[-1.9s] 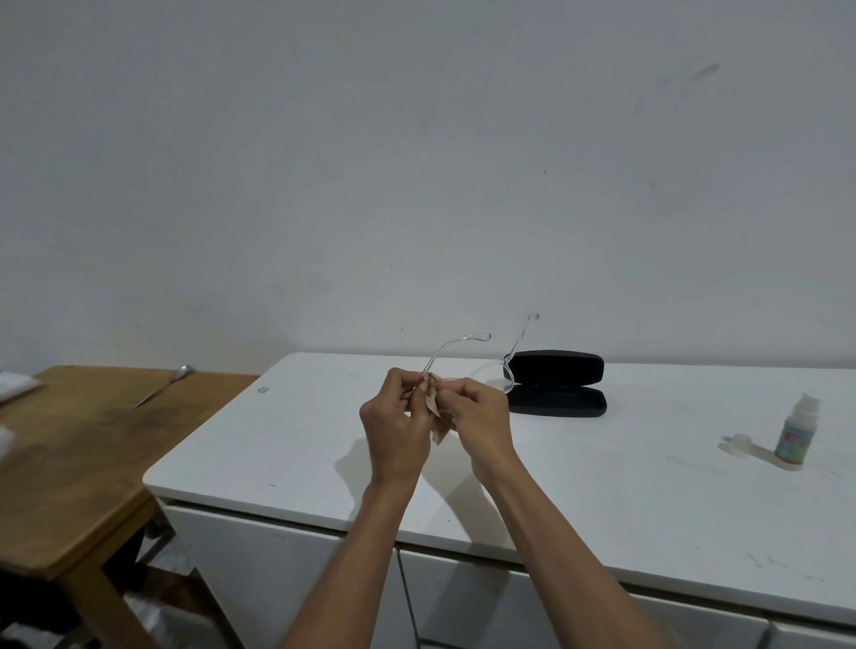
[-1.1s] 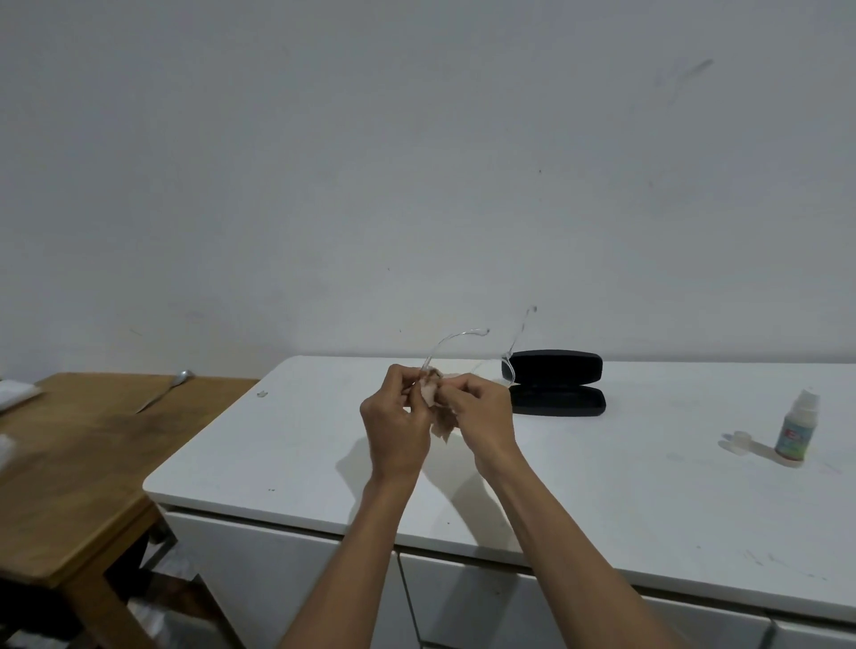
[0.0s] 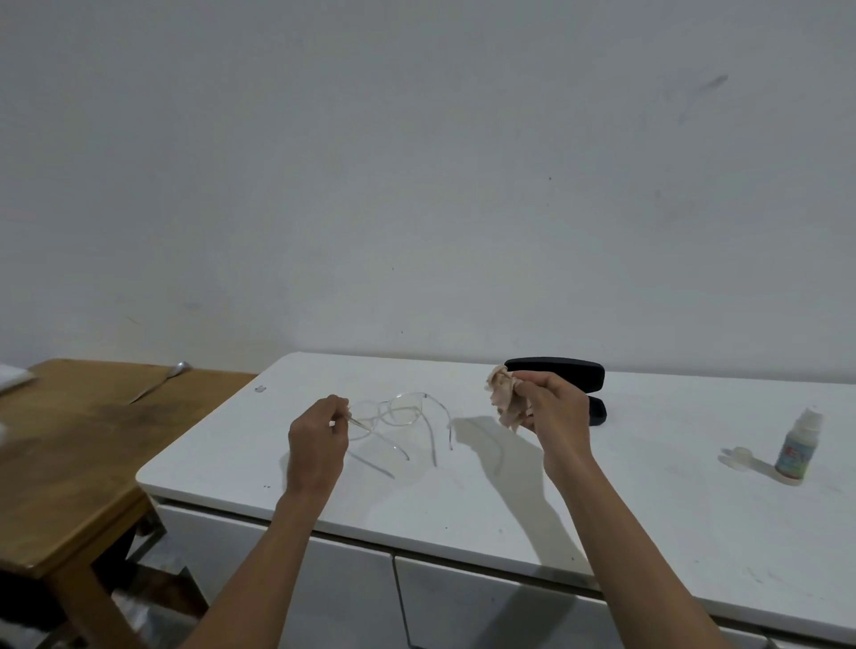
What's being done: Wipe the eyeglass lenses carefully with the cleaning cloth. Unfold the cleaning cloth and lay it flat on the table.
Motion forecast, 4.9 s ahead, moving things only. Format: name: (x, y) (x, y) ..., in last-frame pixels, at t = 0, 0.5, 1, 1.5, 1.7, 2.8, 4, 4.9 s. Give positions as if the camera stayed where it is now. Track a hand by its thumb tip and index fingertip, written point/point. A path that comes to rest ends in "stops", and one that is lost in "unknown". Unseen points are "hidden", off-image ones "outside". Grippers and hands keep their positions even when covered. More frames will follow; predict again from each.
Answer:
beige cleaning cloth: (507, 397) (507, 395) (539, 368) (576, 382) (577, 399) (571, 399) (555, 390) (569, 481)
left hand: (337, 422)/(345, 413) (320, 448)/(343, 406) (530, 365)/(526, 356) (575, 330)/(568, 335) (581, 338)/(584, 343) (563, 334)/(553, 340) (523, 343)/(515, 344) (525, 519)/(532, 513)
right hand: (523, 392)/(512, 384) (518, 384)/(510, 380) (549, 358)/(540, 350) (603, 353)/(605, 330) (579, 351)/(583, 341) (569, 359)/(571, 347) (593, 342)/(595, 351) (637, 525)/(627, 521)

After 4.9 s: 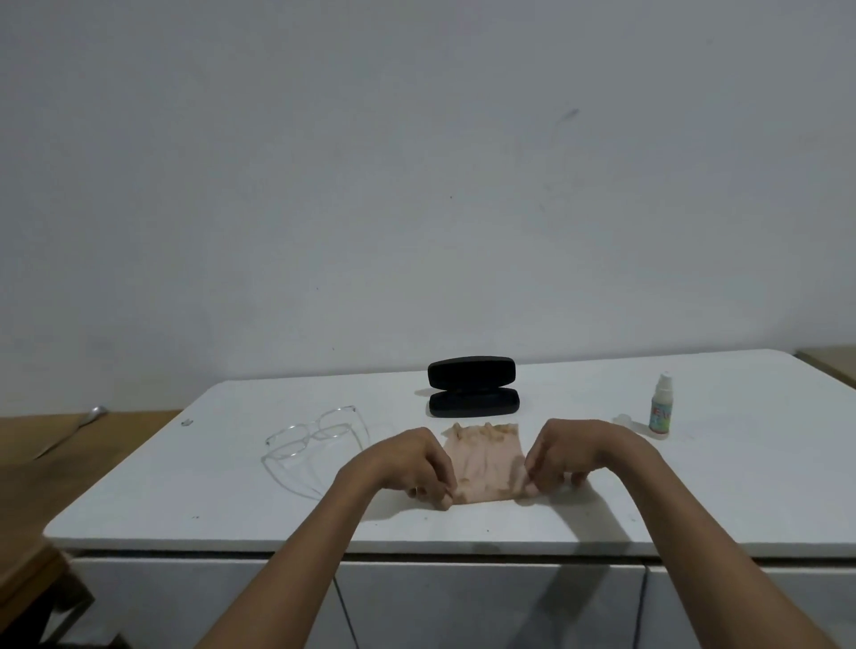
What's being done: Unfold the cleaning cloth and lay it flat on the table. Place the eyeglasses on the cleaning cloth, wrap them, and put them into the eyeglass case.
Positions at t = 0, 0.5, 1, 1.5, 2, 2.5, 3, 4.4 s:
clear-framed eyeglasses: (313, 430) (313, 430) (313, 430) (313, 430) (313, 430) (313, 430) (313, 430) (333, 427)
left hand: (447, 504)/(453, 498) (456, 478)/(448, 487) (450, 431)/(446, 424) (435, 431)/(442, 428) (465, 473)/(461, 465) (462, 495)/(455, 464) (447, 503)/(445, 477) (292, 426)/(293, 417)
right hand: (540, 492)/(533, 490) (520, 483)/(512, 489) (510, 425)/(511, 421) (519, 422)/(511, 421) (506, 486)/(510, 477) (511, 487)/(506, 484) (516, 516)/(504, 461) (387, 404)/(383, 403)

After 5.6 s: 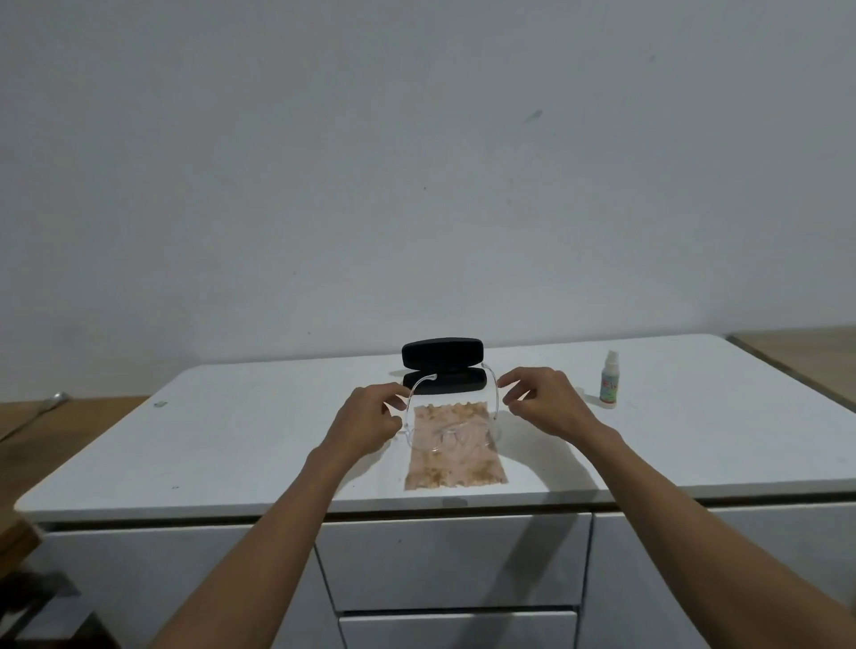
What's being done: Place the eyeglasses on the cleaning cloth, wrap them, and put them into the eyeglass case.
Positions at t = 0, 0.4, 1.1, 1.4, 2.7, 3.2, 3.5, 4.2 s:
left hand: (392, 422)/(410, 401) (406, 410)/(408, 410) (423, 411)/(421, 409) (401, 415)/(416, 410) (419, 485)/(424, 470) (418, 434)/(418, 435) (413, 434)/(412, 440) (422, 426)/(418, 427)
right hand: (518, 407)/(498, 393) (501, 403)/(494, 398) (486, 403)/(484, 405) (502, 401)/(479, 404) (499, 478)/(489, 465) (493, 425)/(495, 431) (494, 422)/(500, 438) (490, 416)/(499, 429)

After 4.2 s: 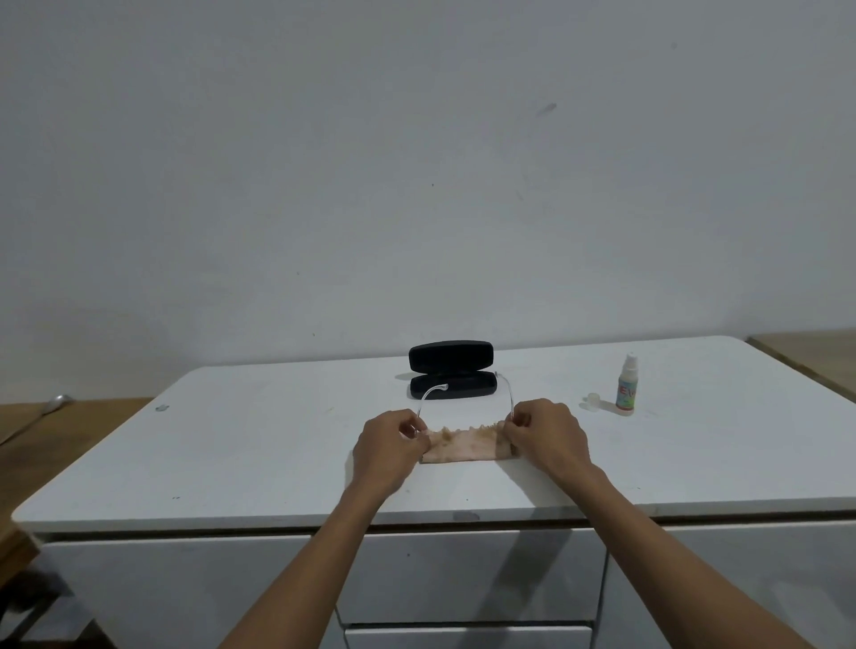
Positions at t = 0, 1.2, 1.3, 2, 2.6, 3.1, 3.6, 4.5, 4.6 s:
clear-framed eyeglasses: (465, 434) (464, 437) (464, 438) (466, 438) (459, 405) (454, 367) (450, 374) stops
beige cleaning cloth: (467, 444) (464, 448) (465, 448) (466, 445) (459, 413) (454, 373) (449, 379) stops
left hand: (431, 435)/(426, 435) (426, 438)/(435, 425) (425, 431)/(433, 420) (451, 457)/(453, 423) (438, 424)/(446, 394) (437, 385)/(445, 359) (431, 378)/(441, 363) (424, 392)/(426, 392) (423, 394)/(425, 395)
right hand: (502, 424)/(511, 437) (487, 421)/(475, 413) (486, 422)/(475, 409) (484, 455)/(473, 414) (476, 420)/(465, 384) (470, 380)/(463, 352) (465, 380)/(462, 366) (476, 380)/(479, 379) (481, 382)/(480, 384)

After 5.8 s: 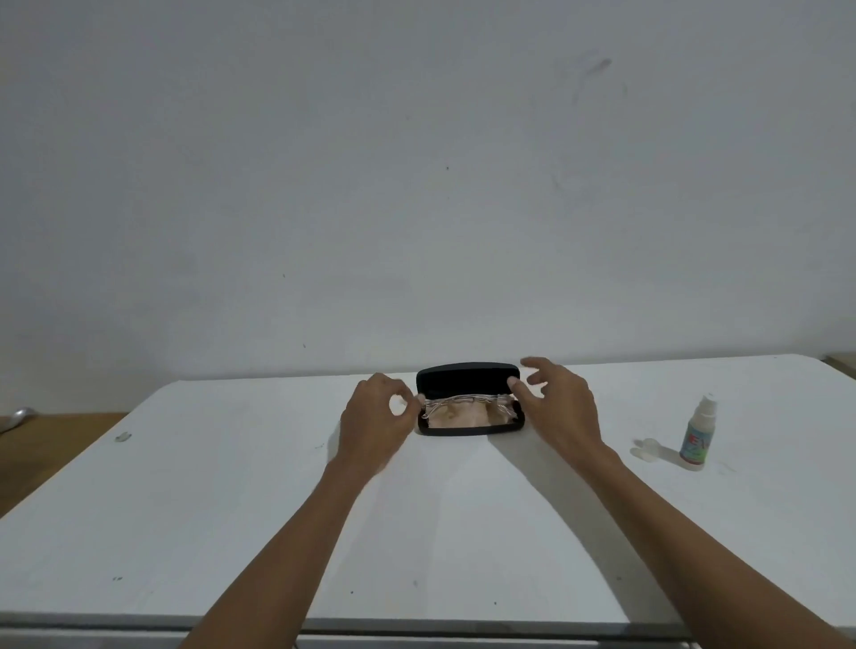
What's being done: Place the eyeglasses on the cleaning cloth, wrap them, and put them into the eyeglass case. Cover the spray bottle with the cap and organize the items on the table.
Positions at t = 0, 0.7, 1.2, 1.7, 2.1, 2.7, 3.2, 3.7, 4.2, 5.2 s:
black eyeglass case: (469, 399) (469, 405) (470, 412) (469, 403) (459, 374) stops
small spray bottle: (698, 434) (698, 434) (698, 434) (698, 434) (698, 434) (698, 434) (698, 434) (693, 431) (695, 432) (644, 401)
clear bottle cap: (650, 448) (650, 448) (650, 448) (650, 448) (650, 448) hidden hidden (655, 451) (701, 389) (647, 372)
left hand: (418, 395)/(412, 404) (430, 382)/(435, 387) (431, 429)/(433, 407) (434, 426)/(432, 400) (430, 391)/(425, 373) (491, 377)/(485, 359) (665, 459)/(661, 416) (648, 464)/(670, 456) (703, 398)/(710, 379) (570, 417)/(552, 391)
right hand: (513, 378)/(520, 364) (505, 381)/(502, 382) (511, 422)/(506, 405) (502, 421)/(503, 398) (492, 383)/(488, 368) (533, 352)/(535, 330) (699, 388)/(726, 354) (694, 445)/(694, 426) (694, 445)/(697, 430) (646, 410)/(645, 399)

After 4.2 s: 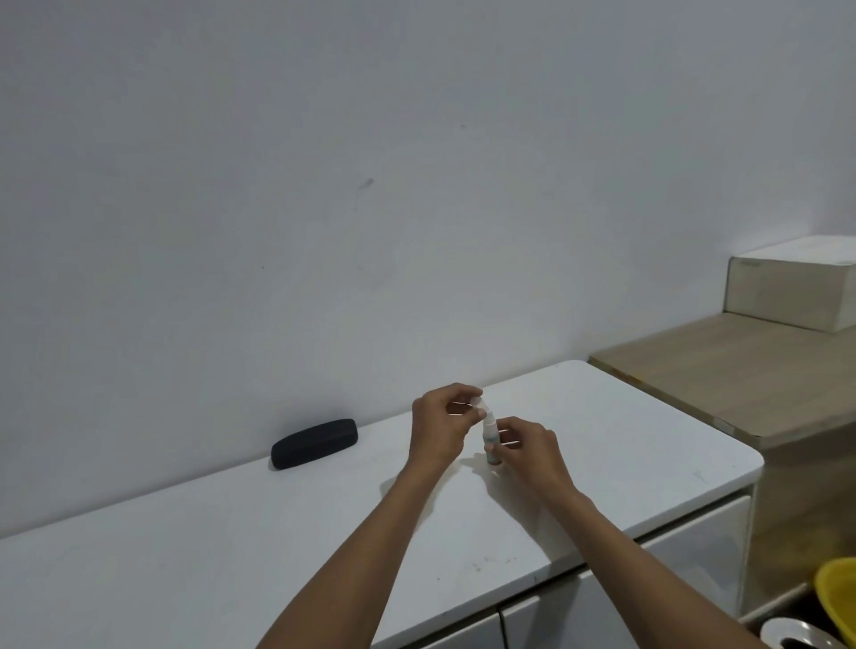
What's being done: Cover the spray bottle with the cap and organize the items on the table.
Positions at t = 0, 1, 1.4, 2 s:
small spray bottle: (491, 439) (452, 425) (385, 414) (375, 407)
clear bottle cap: (479, 405) (448, 402) (383, 392) (372, 387)
left hand: (479, 412)/(480, 397) (401, 455)/(388, 437) (342, 469)/(309, 475) (342, 471)/(305, 463)
right hand: (490, 450)/(489, 438) (452, 432)/(450, 424) (384, 422)/(386, 411) (370, 416)/(379, 404)

